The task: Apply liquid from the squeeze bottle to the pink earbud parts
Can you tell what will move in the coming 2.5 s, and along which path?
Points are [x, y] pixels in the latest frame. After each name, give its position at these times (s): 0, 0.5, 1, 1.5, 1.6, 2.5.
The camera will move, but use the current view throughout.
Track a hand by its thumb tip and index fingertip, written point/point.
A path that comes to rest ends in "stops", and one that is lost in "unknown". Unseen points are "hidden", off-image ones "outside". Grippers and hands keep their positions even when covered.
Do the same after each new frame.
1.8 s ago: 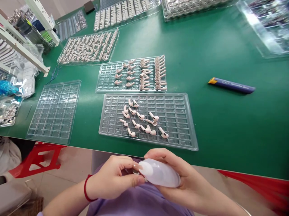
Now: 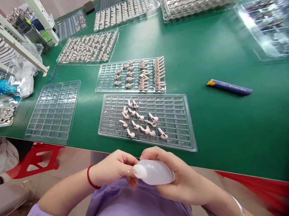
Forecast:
translucent squeeze bottle: [154, 172] [156, 171] [163, 165] [162, 165] stops
pink earbud shell: hidden hidden [127, 162] [125, 163] [123, 162] [120, 158]
left hand: [147, 179]/[142, 179] [148, 177]/[143, 177] [129, 162]/[126, 164] [128, 169]/[127, 164] [124, 168]/[125, 165] [119, 160]/[119, 157]
right hand: [162, 183]/[143, 167] [157, 180]/[143, 164] [153, 171]/[155, 151] [149, 165]/[154, 152] [149, 165]/[153, 152] [145, 165]/[150, 152]

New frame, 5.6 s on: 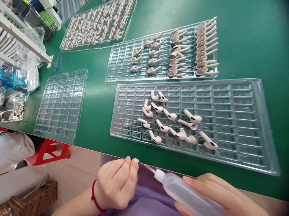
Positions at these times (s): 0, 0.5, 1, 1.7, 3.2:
translucent squeeze bottle: hidden hidden hidden [164, 199] outside
pink earbud shell: [136, 161] [136, 161] [145, 174] [146, 169] [157, 182]
left hand: [132, 170]/[138, 163] [132, 169]/[138, 163] [144, 179]/[148, 174] [153, 170]/[147, 175] [150, 187]/[158, 182]

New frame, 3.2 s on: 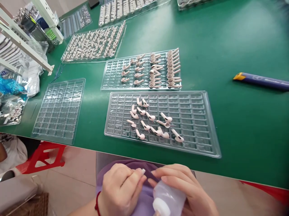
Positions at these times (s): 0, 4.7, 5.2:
pink earbud shell: [143, 172] [124, 86] [124, 86]
pink earbud shell: [139, 102] [129, 152] [129, 152]
left hand: [138, 177]/[144, 170] [125, 156]/[130, 153] [125, 155]/[130, 152]

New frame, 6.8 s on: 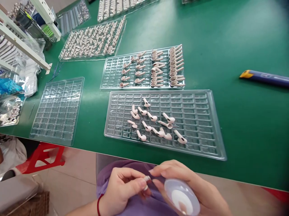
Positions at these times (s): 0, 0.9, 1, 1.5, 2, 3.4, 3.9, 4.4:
translucent squeeze bottle: [182, 197] [193, 211] [193, 211] [181, 207] [158, 190] [155, 189] [166, 199] [175, 202]
pink earbud shell: [146, 181] [153, 191] [153, 191] [140, 171] [140, 168] [140, 168] [143, 174] [144, 175]
left hand: [147, 181]/[150, 185] [157, 195]/[160, 197] [157, 194]/[159, 196] [145, 173]/[144, 174] [142, 166]/[142, 170] [143, 165]/[144, 170] [145, 176]/[145, 175] [140, 178]/[144, 173]
right hand: [159, 183]/[161, 177] [163, 191]/[167, 194] [162, 191]/[167, 193] [160, 182]/[161, 182] [158, 173]/[149, 174] [155, 173]/[148, 173] [156, 176]/[155, 180] [160, 179]/[161, 180]

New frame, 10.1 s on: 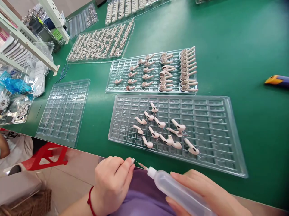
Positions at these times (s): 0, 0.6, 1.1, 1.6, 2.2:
translucent squeeze bottle: hidden hidden [166, 210] [156, 198] [154, 197]
pink earbud shell: [133, 160] [133, 160] [140, 178] [140, 175] [140, 174]
left hand: [128, 164]/[132, 160] [128, 163]/[132, 159] [144, 179]/[141, 181] [144, 174]/[143, 179] [143, 173]/[143, 177]

